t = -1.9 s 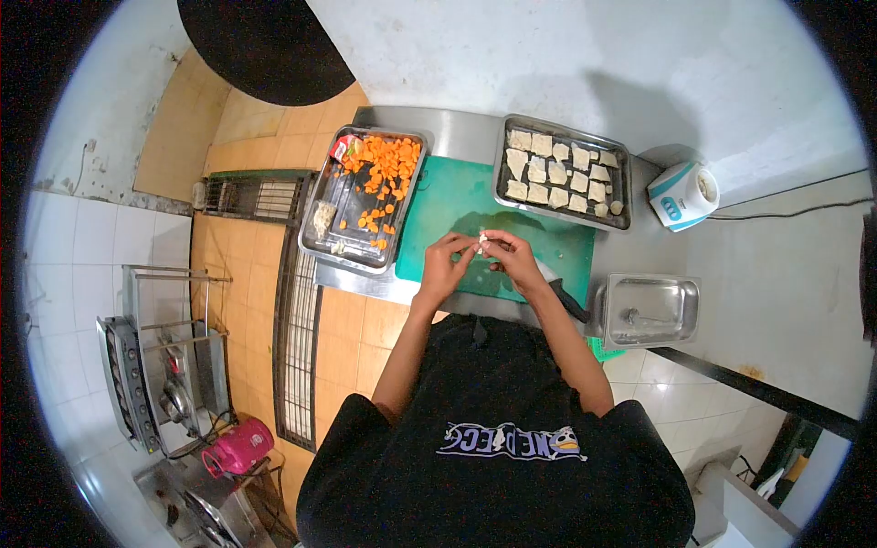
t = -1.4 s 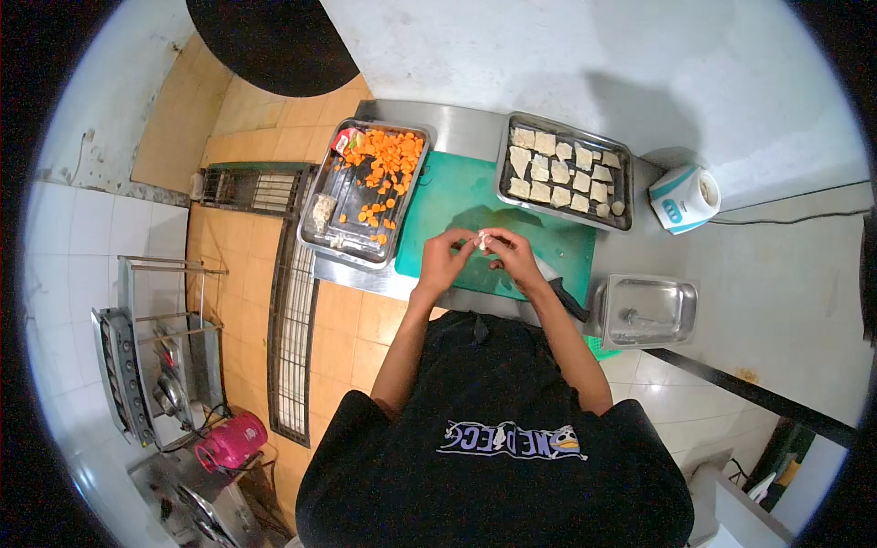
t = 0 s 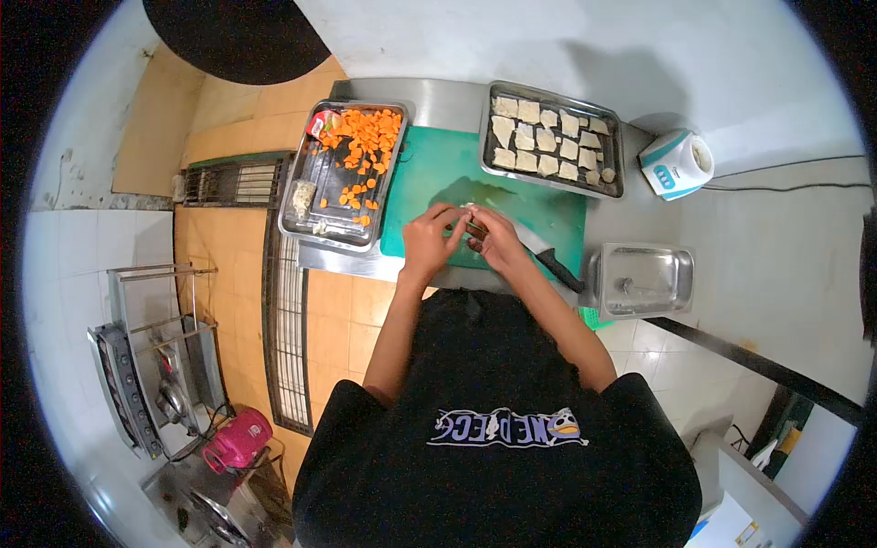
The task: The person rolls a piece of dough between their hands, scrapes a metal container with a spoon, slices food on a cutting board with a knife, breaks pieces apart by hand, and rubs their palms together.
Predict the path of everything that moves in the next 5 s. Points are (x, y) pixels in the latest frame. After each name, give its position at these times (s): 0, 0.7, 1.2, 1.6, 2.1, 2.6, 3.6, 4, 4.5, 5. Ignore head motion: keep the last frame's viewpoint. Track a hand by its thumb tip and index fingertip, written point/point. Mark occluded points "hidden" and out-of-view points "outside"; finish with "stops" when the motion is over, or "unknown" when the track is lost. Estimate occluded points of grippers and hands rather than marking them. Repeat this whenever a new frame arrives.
small whitish dough piece: (469, 210) (530, 214) (566, 217) (552, 217) (535, 215) (485, 217) (339, 239) (297, 248) (286, 230) (290, 238)
left hand: (464, 217)/(463, 211) (453, 209)/(455, 203) (445, 210)/(447, 204) (444, 211)/(446, 204) (467, 207)/(472, 202) (480, 194)/(502, 188) (378, 231)/(385, 247) (278, 232)/(282, 237) (272, 214)/(274, 217) (276, 222)/(278, 224)
right hand: (477, 207)/(469, 206) (553, 222)/(554, 218) (569, 217)/(567, 216) (549, 226)/(554, 215) (546, 215)/(537, 211) (492, 219)/(492, 210) (444, 232)/(439, 222) (329, 228)/(320, 220) (321, 223)/(326, 219) (319, 221)/(319, 216)

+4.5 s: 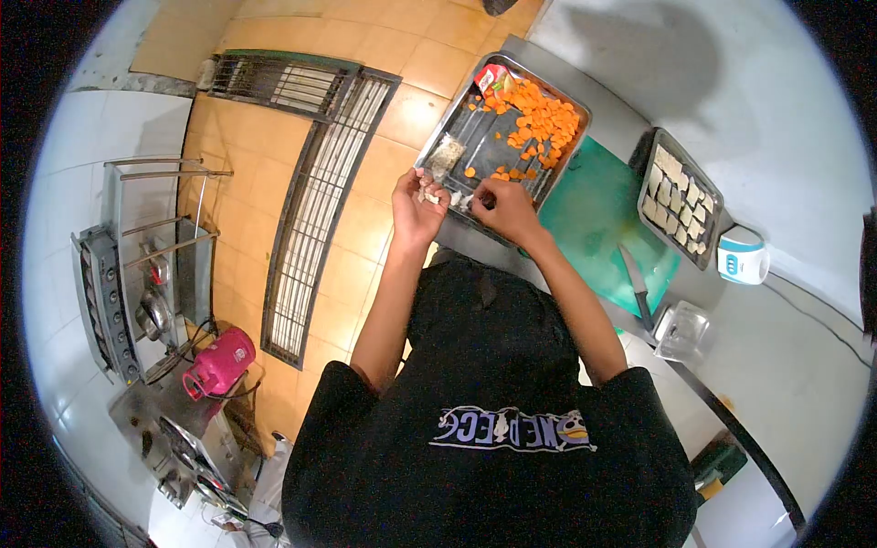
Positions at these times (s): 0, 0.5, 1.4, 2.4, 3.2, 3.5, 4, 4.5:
small whitish dough piece: (430, 196) (432, 207) (623, 265) (642, 288) (640, 289) (640, 290) (623, 269) (633, 285)
left hand: (413, 168)/(417, 174) (416, 180)/(420, 185) (622, 241)/(629, 233) (638, 260)/(651, 258) (635, 262)/(644, 253) (634, 261)/(643, 254) (628, 258)/(626, 232) (625, 260)/(625, 238)
right hand: (476, 202)/(480, 198) (475, 200)/(473, 192) (637, 277)/(635, 268) (652, 297)/(655, 286) (656, 297)/(656, 287) (658, 296)/(657, 281) (669, 298)/(679, 275) (660, 296)/(661, 287)

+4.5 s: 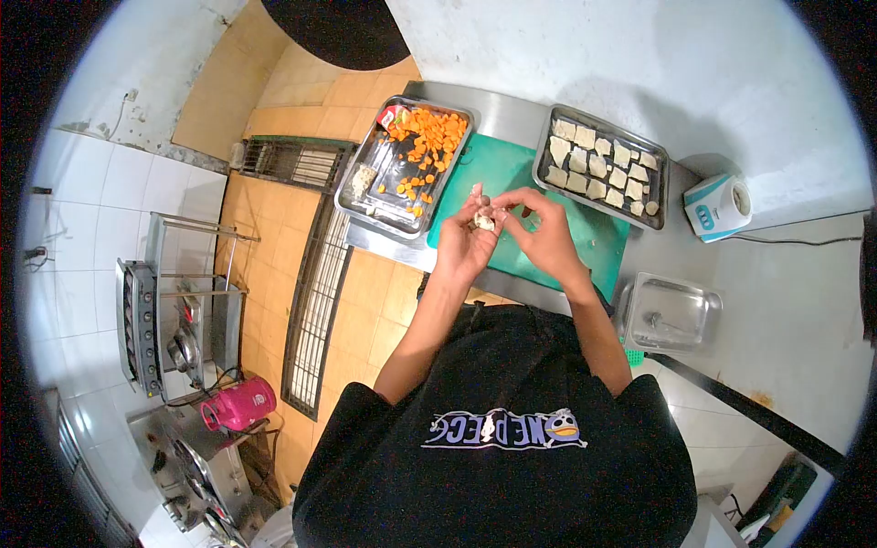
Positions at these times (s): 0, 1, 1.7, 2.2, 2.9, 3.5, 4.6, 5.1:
left hand: (477, 202)/(479, 186) (477, 205)/(487, 195) (497, 200)/(511, 175) (459, 167)/(480, 144) (452, 169)/(477, 145) (480, 178)/(492, 149) (459, 195)/(488, 154) unknown
right hand: (503, 213)/(498, 203) (500, 219)/(487, 208) (492, 198)/(495, 143) (462, 243)/(446, 170) (461, 242)/(438, 177) (471, 203)/(471, 151) (505, 147)/(487, 104) (499, 178)/(472, 139)

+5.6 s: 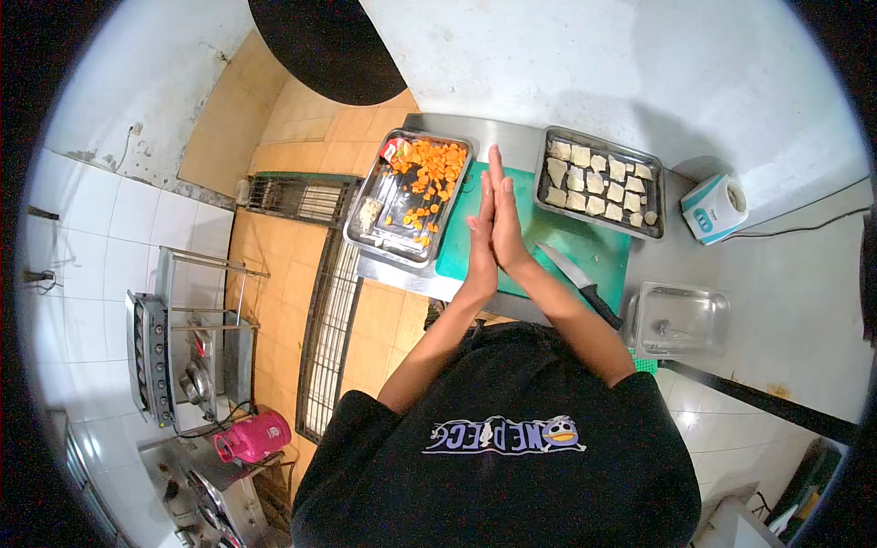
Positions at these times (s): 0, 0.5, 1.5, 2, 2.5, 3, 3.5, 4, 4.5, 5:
small whitish dough piece: hidden hidden (470, 225) (449, 229) (352, 248) (353, 248) (436, 231) (462, 230) (475, 232) (482, 228)
thin whitish scrap: hidden hidden hidden hidden (363, 234) (372, 233) (476, 227) (504, 230) (484, 202) (471, 199)
left hand: (470, 219)/(488, 182) (452, 205)/(464, 174) (423, 196)/(452, 167) (453, 235)/(461, 234) (348, 245)/(358, 244) (354, 249)/(361, 245) (435, 233)/(442, 230) (463, 235)/(469, 231) (477, 239)/(481, 236) (485, 238)/(490, 232)

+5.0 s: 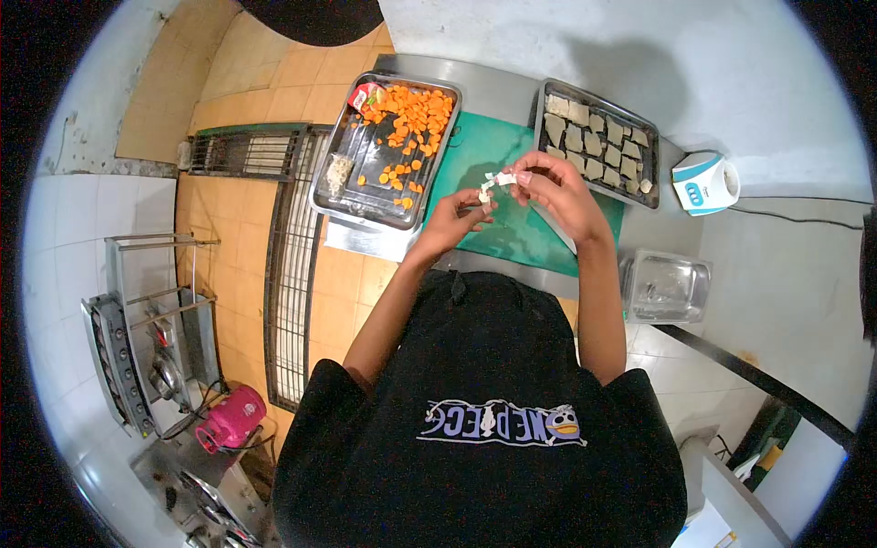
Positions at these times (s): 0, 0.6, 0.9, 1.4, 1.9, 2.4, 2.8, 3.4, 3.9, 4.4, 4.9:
small whitish dough piece: (484, 195) (484, 191) (482, 191) (481, 200) (483, 194) (487, 199) (486, 198) (517, 190) (493, 188) (482, 187) (463, 188)
thin whitish scrap: (503, 178) (487, 225) (471, 232) hidden hidden hidden hidden hidden hidden hidden hidden
left hand: (489, 208)/(491, 198) (476, 185)/(488, 192) (482, 192)/(488, 197) (470, 183)/(488, 197) (486, 203)/(491, 203) (483, 211)/(493, 202) (478, 205)/(492, 201) (484, 209)/(490, 194) (487, 194)/(487, 183) (473, 187)/(484, 181) (456, 190)/(463, 187)
right hand: (520, 177)/(515, 182) (500, 229)/(496, 228) (484, 245)/(482, 244) (491, 190)/(490, 191) (493, 185)/(492, 176) (488, 210)/(482, 191) (490, 210)/(485, 195) (518, 195)/(512, 178) (494, 195)/(494, 180) (489, 194)/(488, 180) (509, 188)/(509, 178)

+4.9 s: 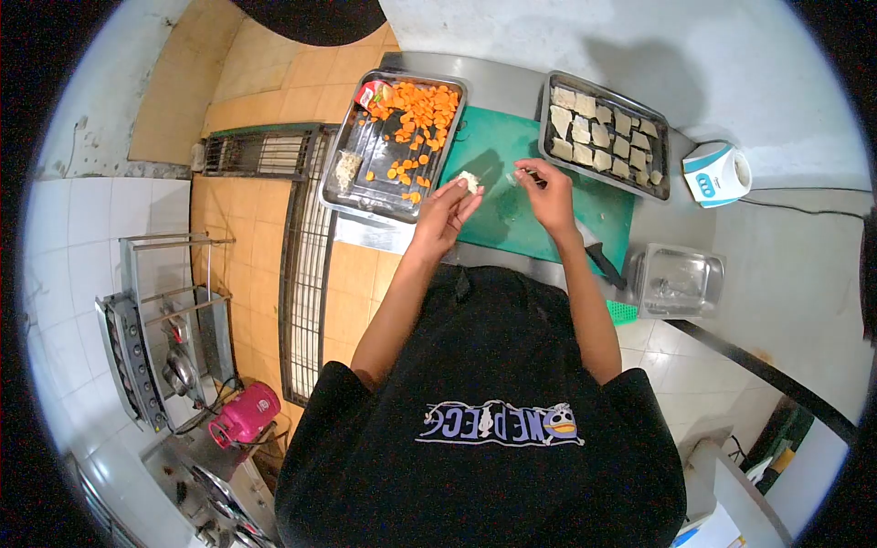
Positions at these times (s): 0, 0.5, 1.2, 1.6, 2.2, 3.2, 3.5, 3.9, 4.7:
small whitish dough piece: (469, 181) (462, 179) (466, 176) (476, 177) (483, 182) (510, 187) (505, 189) (487, 189) (487, 186)
left hand: (461, 182)/(468, 180) (456, 180)/(464, 179) (465, 180)/(463, 173) (470, 180)/(468, 172) (473, 186)/(476, 175) (473, 182)/(471, 176) (500, 190)/(498, 181) (407, 185)/(402, 176) (411, 183)/(408, 179)
right hand: (514, 180)/(514, 170) (512, 181)/(512, 177) (472, 189)/(470, 177) (479, 183)/(473, 173) (491, 174)/(477, 171) (517, 174)/(507, 173) (513, 179)/(502, 174) (490, 181)/(483, 175) (497, 172)/(483, 172)

